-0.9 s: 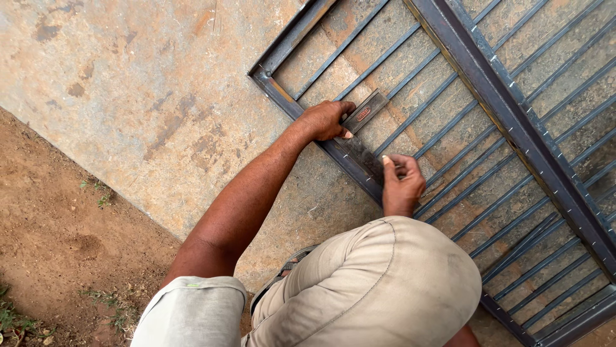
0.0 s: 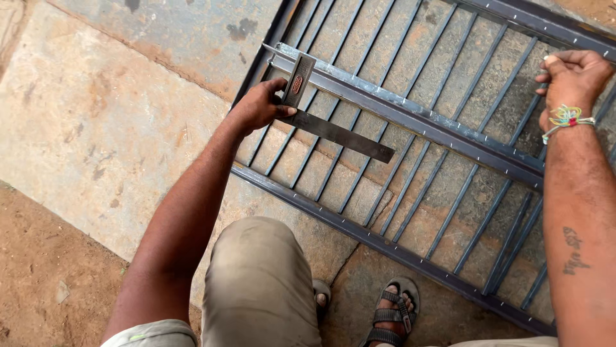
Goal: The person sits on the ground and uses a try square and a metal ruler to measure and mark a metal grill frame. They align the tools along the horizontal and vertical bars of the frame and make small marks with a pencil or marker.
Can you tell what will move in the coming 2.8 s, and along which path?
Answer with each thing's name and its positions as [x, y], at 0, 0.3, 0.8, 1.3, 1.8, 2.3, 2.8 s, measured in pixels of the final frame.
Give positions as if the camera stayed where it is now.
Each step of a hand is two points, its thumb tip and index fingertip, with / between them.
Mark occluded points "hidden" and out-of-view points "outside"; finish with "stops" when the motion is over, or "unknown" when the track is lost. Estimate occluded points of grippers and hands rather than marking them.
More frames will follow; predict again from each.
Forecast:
metal try square: [316, 125] [278, 99] [237, 147] [242, 152] [242, 159] [245, 162] [245, 165]
small white chalk piece: [545, 59] outside [292, 85] [424, 78] [473, 229] [420, 211] [371, 194]
left hand: [295, 113]/[288, 84] [262, 79]/[259, 49] [208, 130]/[200, 102] [219, 138]/[219, 124] [218, 146]/[221, 139] [225, 147]/[228, 142] [224, 149]/[227, 137]
right hand: [548, 50]/[556, 46] outside [292, 79]/[294, 75] [430, 75]/[435, 77] [477, 235]/[480, 234] [509, 258]/[516, 260] [372, 194]/[377, 195]

